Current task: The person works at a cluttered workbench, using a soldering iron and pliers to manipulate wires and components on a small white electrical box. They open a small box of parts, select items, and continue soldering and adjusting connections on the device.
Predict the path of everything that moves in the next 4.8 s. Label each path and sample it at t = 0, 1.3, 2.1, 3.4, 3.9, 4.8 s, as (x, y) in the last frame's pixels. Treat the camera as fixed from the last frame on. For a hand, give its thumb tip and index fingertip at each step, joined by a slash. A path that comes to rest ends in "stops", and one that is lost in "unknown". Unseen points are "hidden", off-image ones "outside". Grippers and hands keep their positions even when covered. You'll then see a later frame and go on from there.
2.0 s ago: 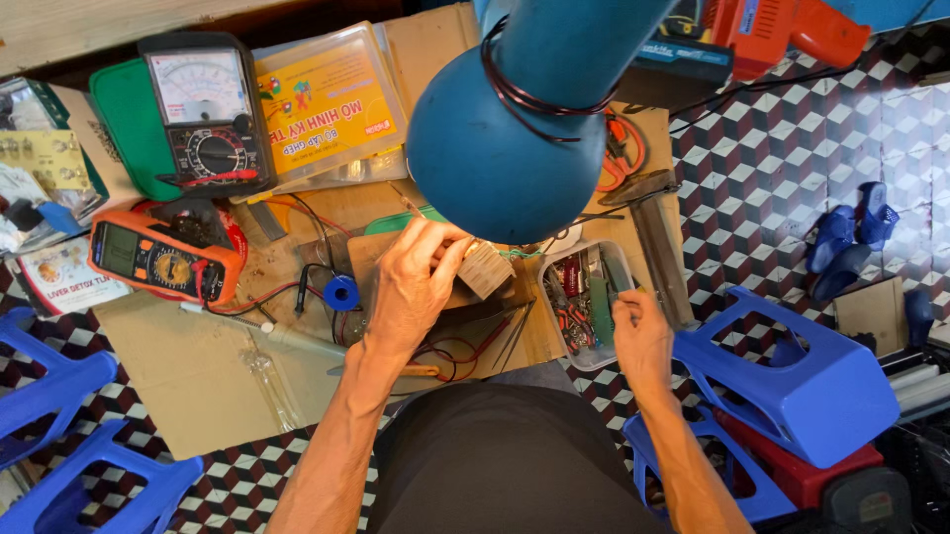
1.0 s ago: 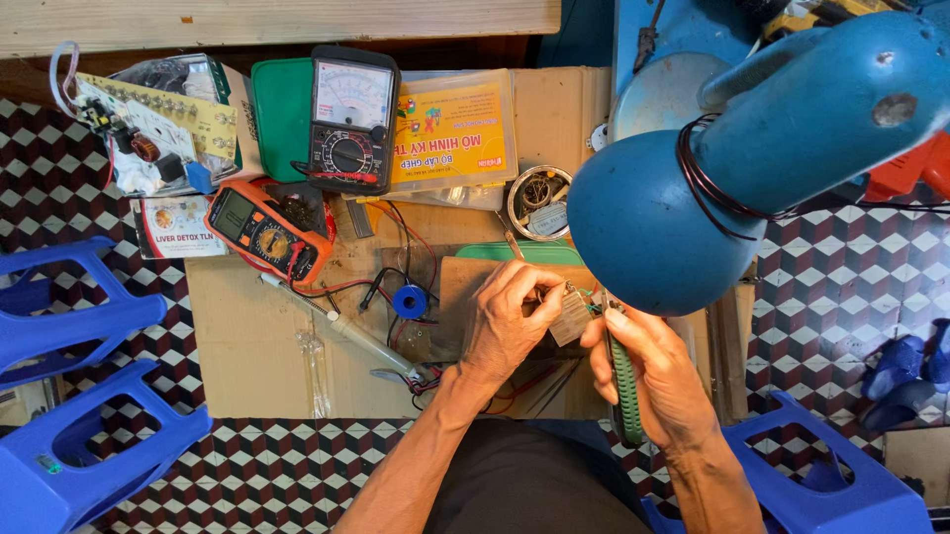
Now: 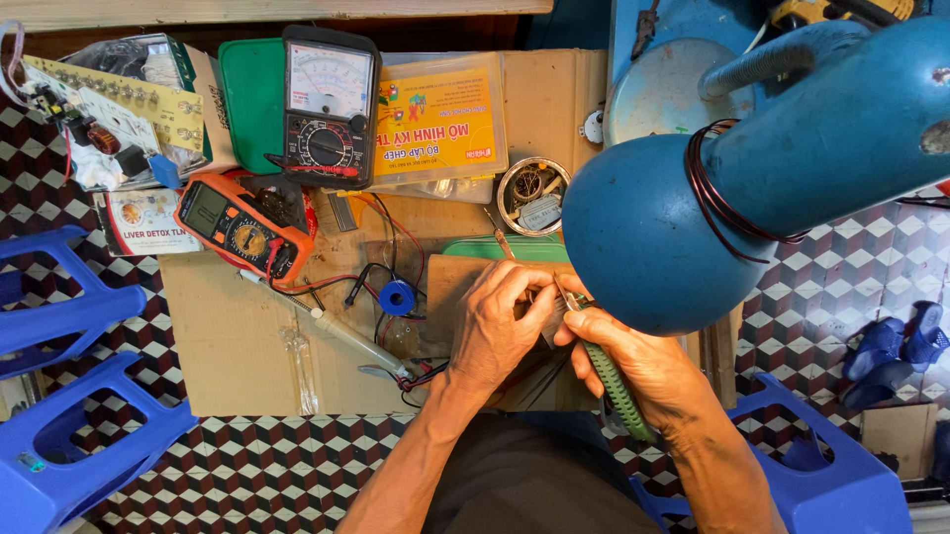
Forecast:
green utility knife: (606, 368) (620, 371) (623, 356) (629, 354) (635, 355) hidden
right hand: (575, 315)/(562, 284) (584, 312)/(564, 289) (591, 308)/(565, 283) (586, 311)/(561, 283) (597, 303)/(577, 287) (701, 236)/(666, 227)

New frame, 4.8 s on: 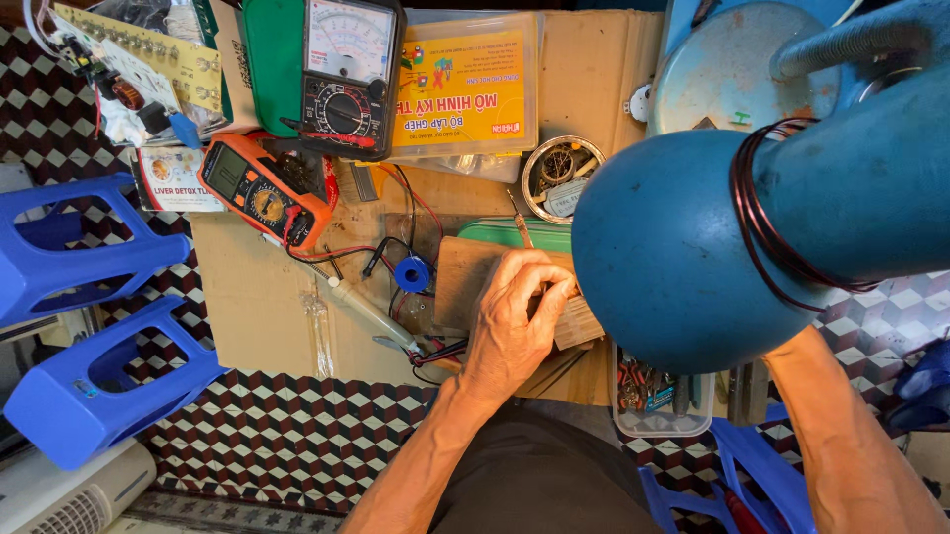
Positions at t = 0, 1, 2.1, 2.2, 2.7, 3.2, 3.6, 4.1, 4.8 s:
small transformer with copper coil and prongs: (574, 320) (570, 328) (562, 321) (566, 324) (619, 337) (627, 325) (607, 328) (607, 323) (584, 312)
green utility knife: hidden (699, 394) (694, 367) stops
left hand: (565, 287)/(562, 279) (564, 290)/(561, 279) (505, 295)/(490, 272) (517, 308)/(501, 273) (603, 364)/(610, 275) (611, 334)/(615, 267) (606, 325)/(615, 266) (605, 341)/(608, 281) (586, 331)/(576, 269)
right hand: (740, 237)/(702, 225) (685, 346)/(662, 327) (538, 346)/(593, 323) (546, 348)/(597, 326) (633, 358)/(642, 327) (620, 346)/(636, 318) (618, 335)/(627, 311) (654, 336)/(663, 305) (717, 371)/(705, 375)

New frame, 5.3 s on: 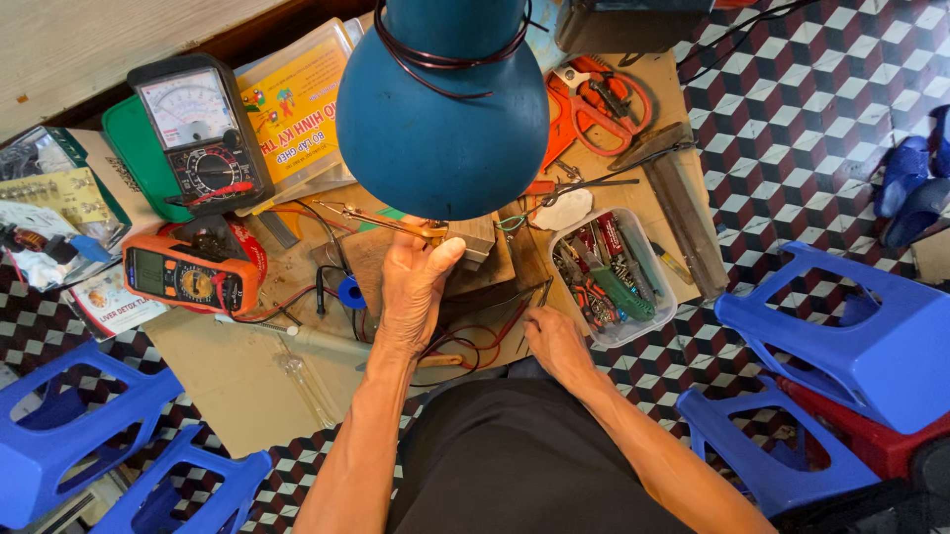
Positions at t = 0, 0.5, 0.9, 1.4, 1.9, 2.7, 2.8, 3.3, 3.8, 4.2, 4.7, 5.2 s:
small transformer with copper coil and prongs: (463, 239) (465, 237) (467, 243) (489, 248) (482, 227) (469, 222) (468, 222) (470, 225) (470, 227) (464, 228) (464, 234) (460, 237)
thin white wire sleeve: hidden hidden hidden (609, 352) (627, 218) (554, 235) (551, 236) (538, 242) (528, 252) (517, 250) (524, 260) (518, 274)
left hand: (457, 249)/(441, 201) (458, 252)/(443, 208) (460, 256)/(445, 211) (484, 264)/(468, 216) (476, 245)/(463, 201) (481, 245)/(462, 201) (481, 245)/(460, 201) (481, 248)/(460, 205) (483, 253)/(461, 205) (481, 251)/(460, 203) (480, 259)/(458, 207) (477, 260)/(455, 212)
right hand: (527, 321)/(526, 317) (513, 305)/(511, 313) (512, 317)/(512, 319) (620, 346)/(631, 291) (545, 244)/(533, 223) (497, 227)/(507, 214) (497, 225)/(504, 215) (489, 226)/(495, 213) (482, 235)/(473, 219) (471, 236)/(466, 223) (473, 236)/(476, 225) (471, 244)/(465, 227)

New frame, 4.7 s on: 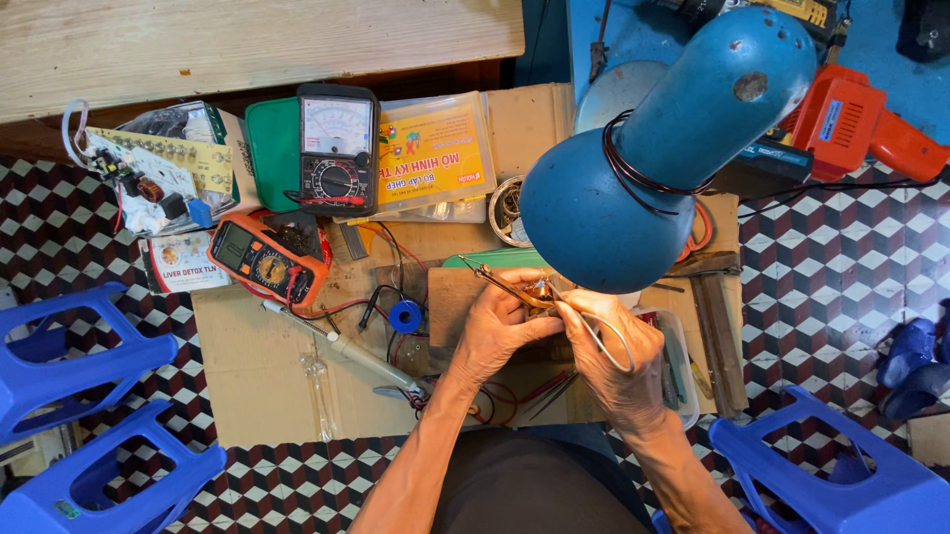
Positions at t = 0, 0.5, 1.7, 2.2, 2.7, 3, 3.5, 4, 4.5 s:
small transformer with copper coil and prongs: (545, 300) (539, 301) (543, 315) (578, 331) stops
thin white wire sleeve: (610, 341) (603, 353) (605, 360) (605, 336) stops
left hand: (556, 326)/(543, 274) (551, 326)/(538, 277) (573, 337)/(546, 297) (591, 341)/(580, 306) (590, 348)/(583, 311) stops
right hand: (566, 308)/(573, 300) (563, 314)/(565, 300) (597, 404)/(599, 341) (617, 357)/(618, 343) (623, 362)/(614, 355) (617, 361)/(604, 357) (615, 359)/(619, 351) (613, 358)/(619, 355) (613, 355)/(605, 360)

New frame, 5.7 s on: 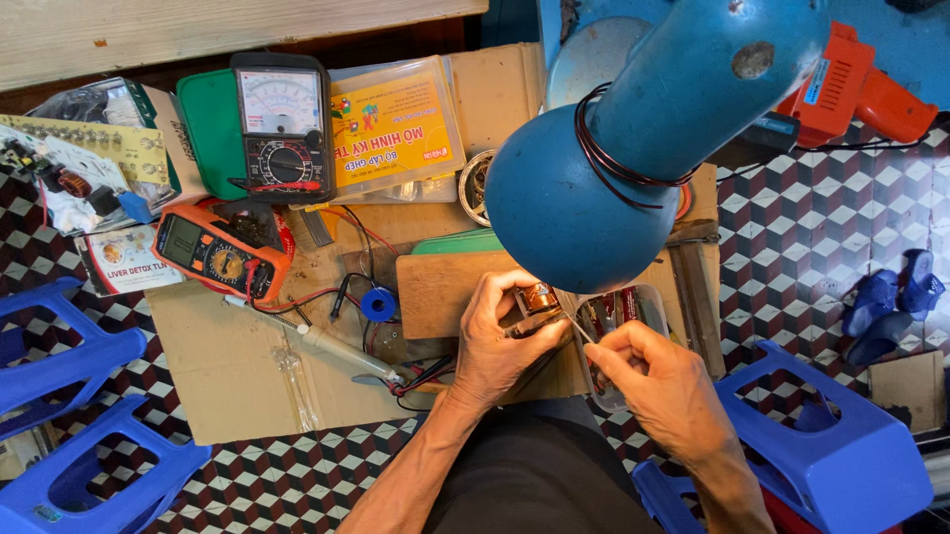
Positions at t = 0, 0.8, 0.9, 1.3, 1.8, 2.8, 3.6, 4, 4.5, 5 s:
right hand: (595, 353)/(602, 365) (552, 291)/(561, 270) (552, 288)/(562, 270) (553, 286)/(554, 273) (549, 285)/(549, 273) (557, 279)/(556, 267) (552, 271)/(560, 256) (554, 271)/(561, 262) stops

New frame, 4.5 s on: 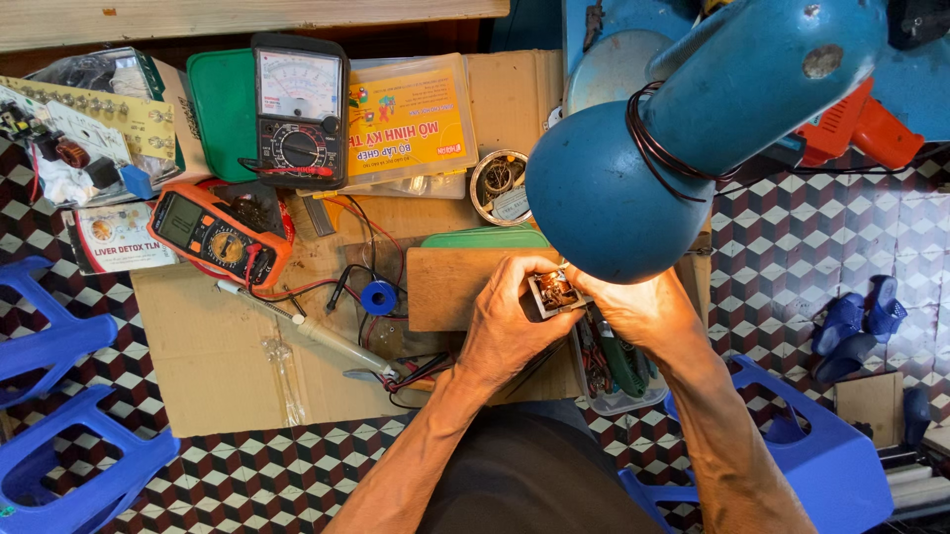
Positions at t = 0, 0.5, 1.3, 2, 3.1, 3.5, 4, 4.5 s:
right hand: (572, 266)/(575, 261) (574, 268)/(580, 263) (586, 267)/(575, 264) (585, 260)/(581, 246) (576, 271)/(580, 282) (578, 268)/(578, 280) (577, 270)/(573, 282) (576, 279)/(566, 274)

